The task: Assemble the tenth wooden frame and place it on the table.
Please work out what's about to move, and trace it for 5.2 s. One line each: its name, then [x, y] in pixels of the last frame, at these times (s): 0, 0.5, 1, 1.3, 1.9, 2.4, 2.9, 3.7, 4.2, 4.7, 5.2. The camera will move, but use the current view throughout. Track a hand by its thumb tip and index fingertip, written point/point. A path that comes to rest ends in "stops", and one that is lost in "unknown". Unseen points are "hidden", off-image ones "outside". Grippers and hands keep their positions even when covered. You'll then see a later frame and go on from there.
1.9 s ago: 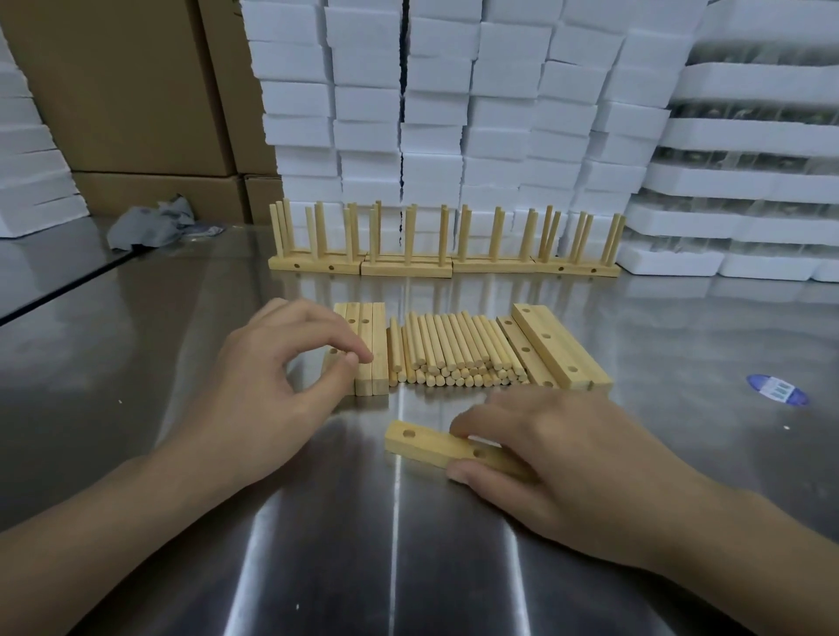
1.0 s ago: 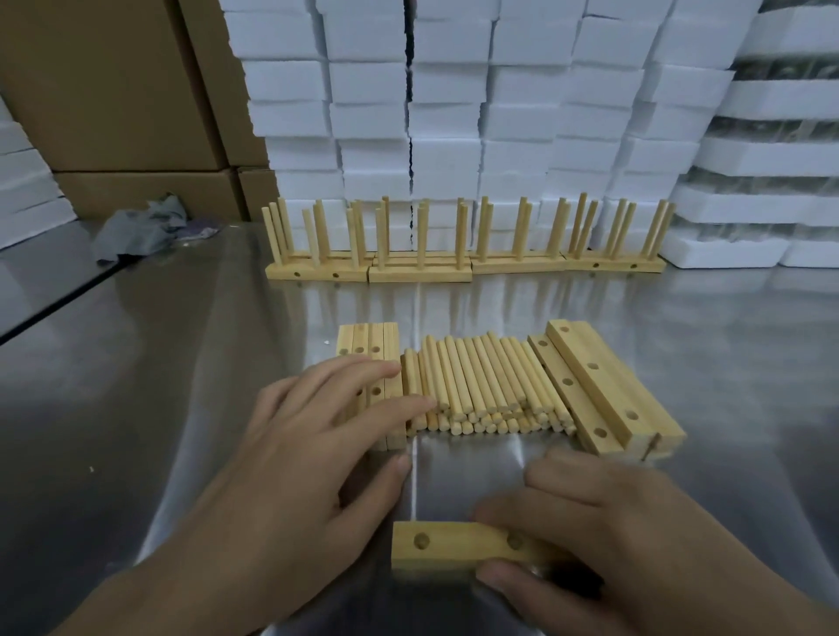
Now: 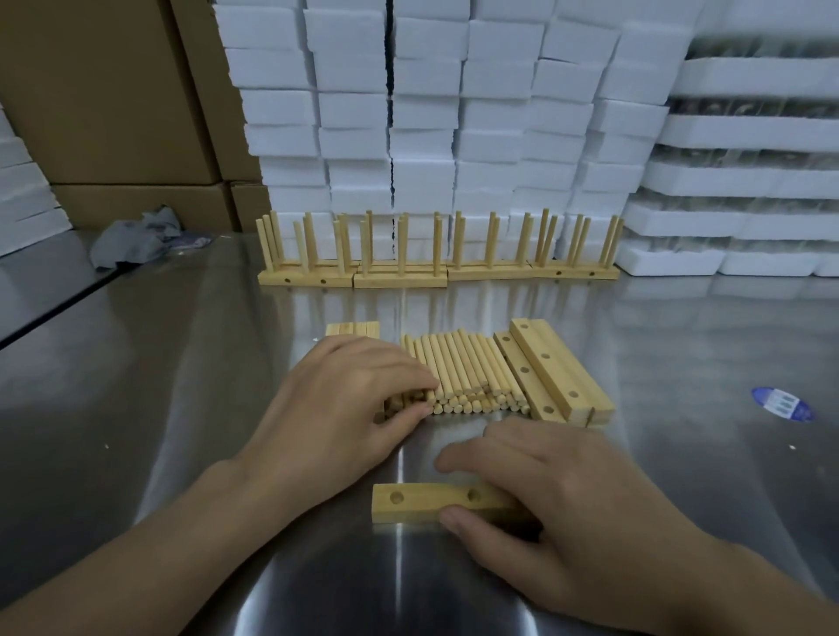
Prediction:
wooden base bar with three holes: [457, 502] [454, 506] [454, 506] [454, 506] [454, 506] [454, 506] [454, 506] [454, 506] [446, 477] [431, 506] [432, 502]
wooden dowel: hidden hidden hidden [456, 415] [407, 395] [376, 451] [372, 472] [384, 464] [389, 454] [345, 441] [336, 439]

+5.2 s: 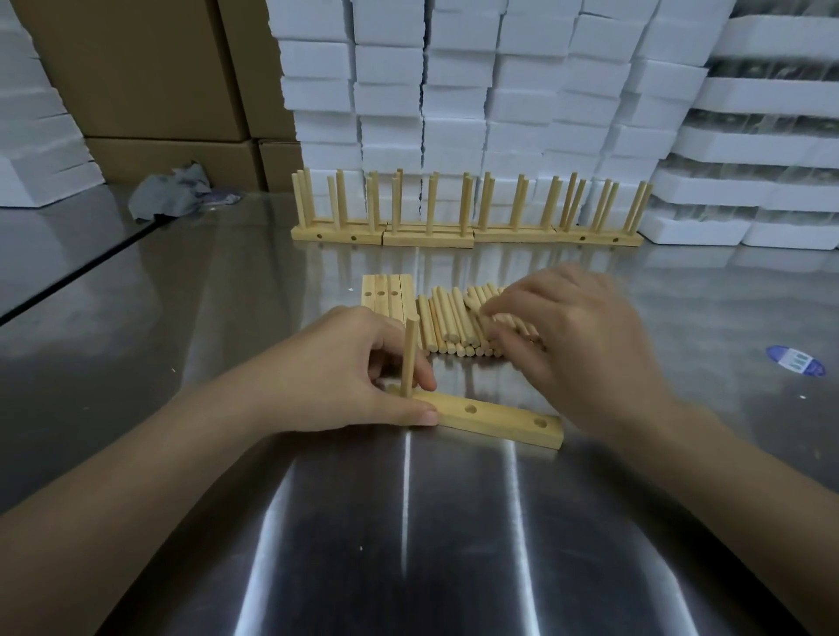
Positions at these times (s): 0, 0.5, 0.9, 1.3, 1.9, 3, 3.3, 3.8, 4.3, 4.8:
wooden base bar with three holes: [475, 418] [470, 399] stops
wooden dowel: [492, 315] [496, 290] [489, 292] [493, 288] [490, 299] [488, 293] [507, 312] [496, 346] [486, 350] [486, 348]
left hand: [442, 414]/[437, 386] [441, 307]/[443, 297] [430, 315]/[431, 291] [433, 318]/[437, 295] [436, 326]/[431, 303] [432, 316]/[421, 284] [458, 350]/[448, 295] [431, 305]/[443, 312] [436, 351]/[494, 297] [439, 349]/[496, 302]
right hand: [494, 322]/[488, 311] [544, 289]/[529, 273] [534, 299]/[531, 273] [541, 290]/[524, 274] [534, 311]/[540, 281] [537, 312]/[538, 268] [508, 306]/[492, 308] [492, 334]/[490, 353] [477, 346]/[479, 362] [471, 348]/[468, 350]

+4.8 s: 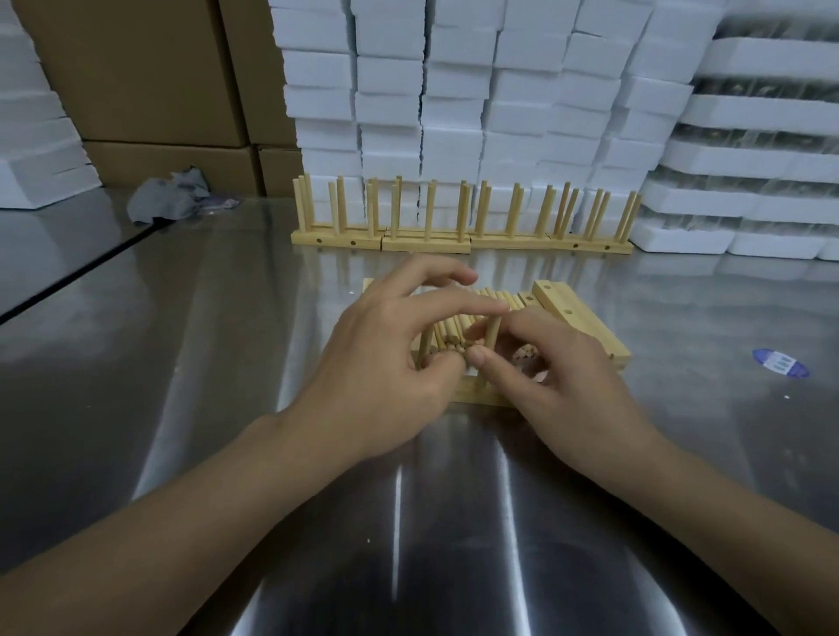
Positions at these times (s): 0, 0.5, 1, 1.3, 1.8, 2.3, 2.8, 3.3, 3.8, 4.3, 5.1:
wooden base bar with three holes: [478, 392] [476, 391] [473, 387] [457, 387] stops
wooden dowel: [426, 342] [430, 339] [423, 333] [399, 328] stops
wooden dowel: [489, 346] [488, 346] [477, 345] [456, 346] [454, 343] [454, 343] [456, 346] stops
wooden dowel: hidden hidden hidden [510, 313] [512, 288] [501, 276] [531, 290] [522, 342] [529, 354] [522, 348] [527, 354]
left hand: [444, 347]/[499, 302] [445, 346]/[502, 302] [433, 346]/[489, 300] [414, 329]/[468, 301] [439, 310]/[460, 271] [440, 293]/[448, 279] [455, 321]/[467, 296] [455, 323]/[467, 297] [453, 323]/[464, 299] [453, 323]/[464, 302] [456, 324]/[467, 306]
right hand: [474, 347]/[470, 349] [467, 340]/[491, 359] [544, 318]/[532, 314] [507, 344]/[499, 314] [569, 271]/[550, 264] [552, 295]/[544, 271] [564, 270]/[553, 269] [518, 324]/[508, 317] [516, 347]/[537, 348] [494, 376]/[525, 368] [508, 366]/[503, 350]

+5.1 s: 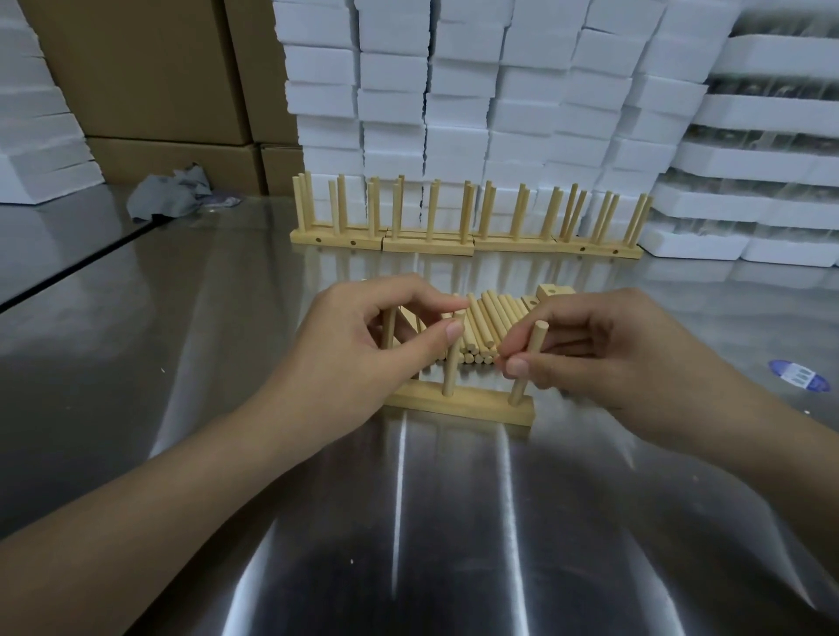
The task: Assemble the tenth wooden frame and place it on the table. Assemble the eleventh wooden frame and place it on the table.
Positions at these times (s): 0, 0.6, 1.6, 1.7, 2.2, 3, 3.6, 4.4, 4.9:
wooden base bar with three holes: [450, 401] [450, 399] [541, 236] [543, 267] [522, 249] stops
wooden dowel: [388, 334] [387, 333] [516, 196] [516, 223] [495, 219] [490, 219] stops
wooden dowel: [452, 355] [453, 353] [552, 204] [553, 226] [529, 222] [523, 221] [527, 214] stops
wooden dowel: [527, 362] [528, 359] [600, 208] [597, 226] [567, 221] [560, 222] [564, 215] stops
wooden base bar with three holes: hidden [576, 316] [576, 316] [576, 316] [576, 316] [576, 316] [576, 316] [576, 316] [592, 349]
left hand: [453, 327]/[464, 309] [456, 310]/[469, 270] [298, 260]/[289, 214] [289, 261]/[281, 219] [291, 264]/[284, 228] [296, 264]/[299, 241] [354, 284]/[361, 280] [393, 321]/[400, 295] [393, 326]/[398, 299]
right hand: [507, 374]/[502, 357] [495, 422]/[498, 386] [584, 251]/[576, 242] [580, 275]/[574, 269] [552, 257]/[557, 249] [555, 254]/[554, 249] [567, 267]/[574, 273] [599, 395]/[573, 317] [603, 380]/[590, 345]

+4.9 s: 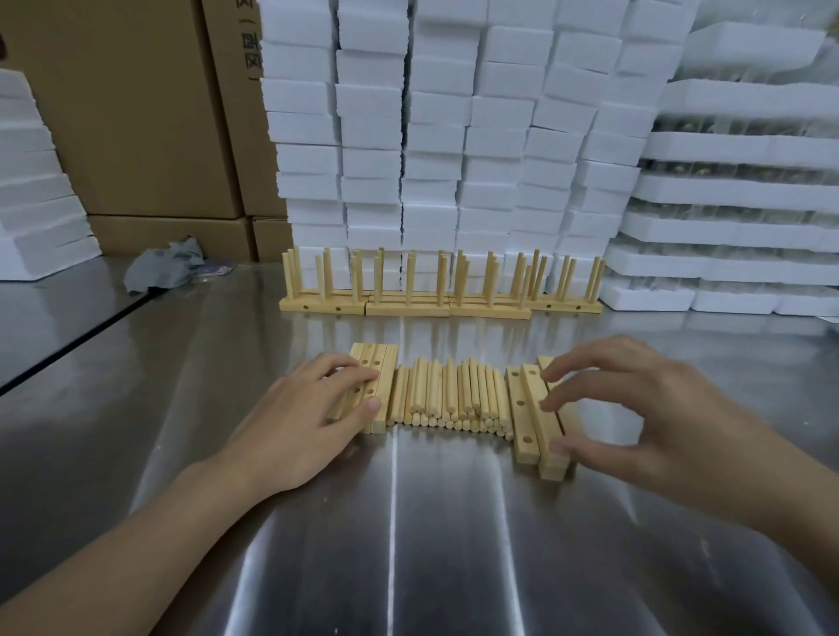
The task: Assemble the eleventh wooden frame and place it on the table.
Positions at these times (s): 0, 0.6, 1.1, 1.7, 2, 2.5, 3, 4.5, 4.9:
wooden base bar with three holes: [543, 417] [541, 399] [570, 323] [443, 485] [459, 478] [442, 492] [453, 512] [471, 452] [471, 452]
row of drilled wooden bars: [372, 384] [372, 384] [372, 384] [372, 384] [372, 384] [372, 384] [372, 384] [374, 391] [393, 396]
stack of drilled wooden bars: [564, 417] [564, 417] [564, 417] [564, 417] [564, 417] [564, 417] [564, 417] [549, 407] [543, 402]
left hand: [374, 396]/[379, 368] [374, 396]/[379, 368] [373, 396]/[378, 368] [374, 397]/[379, 369] [375, 397]/[380, 370] [375, 397]/[381, 368] [374, 398]/[380, 370] [373, 385]/[374, 368] [393, 398]/[389, 372]
right hand: [552, 445]/[541, 413] [546, 450]/[527, 395] [597, 359]/[619, 340] [490, 526]/[489, 473] [500, 476]/[495, 483] [483, 503]/[474, 504] [474, 533]/[459, 497] [559, 395]/[550, 372] [537, 406]/[532, 367]

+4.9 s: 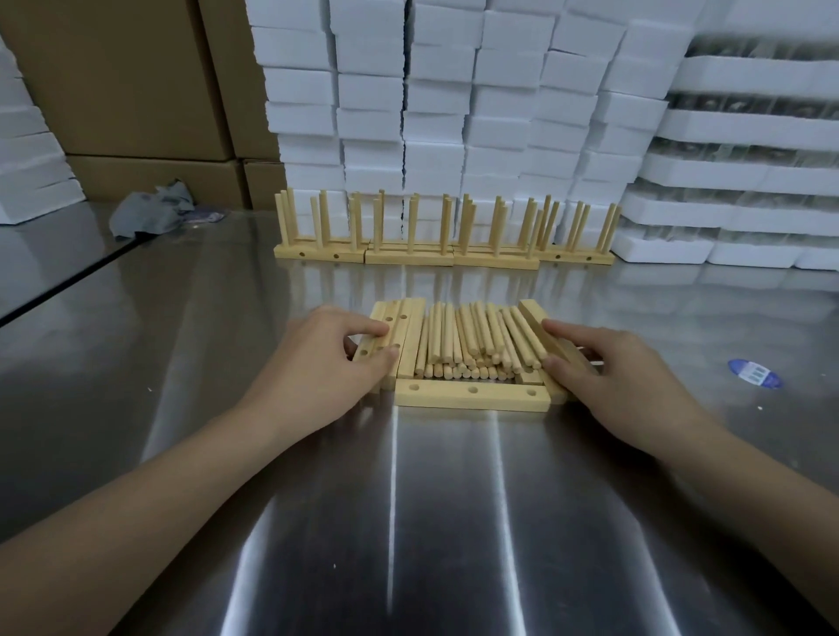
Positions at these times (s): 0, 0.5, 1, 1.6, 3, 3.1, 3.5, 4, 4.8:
wooden base bar with three holes: [472, 396] [472, 396] [472, 396] [472, 396] [472, 396] [472, 396] [472, 396] [472, 396] [510, 428]
wooden dowel: hidden hidden hidden hidden [485, 302] [469, 312] [479, 327] [475, 328] [494, 356]
stack of drilled wooden bars: [552, 348] [551, 348] [546, 340] [542, 338] [526, 328] stops
left hand: [393, 342]/[390, 318] [390, 341]/[382, 319] [387, 346]/[418, 331] [400, 349]/[422, 326] [399, 332]/[416, 314] [412, 334]/[424, 304] [428, 347]/[432, 321] [423, 347]/[426, 320] [462, 436]/[461, 410]
right hand: [545, 353]/[540, 314] [547, 354]/[533, 324] [547, 352]/[525, 328] [532, 366]/[505, 335] [528, 305]/[513, 287] [531, 317]/[519, 300] [529, 334]/[525, 316] [530, 340]/[529, 327] [520, 344]/[505, 330]

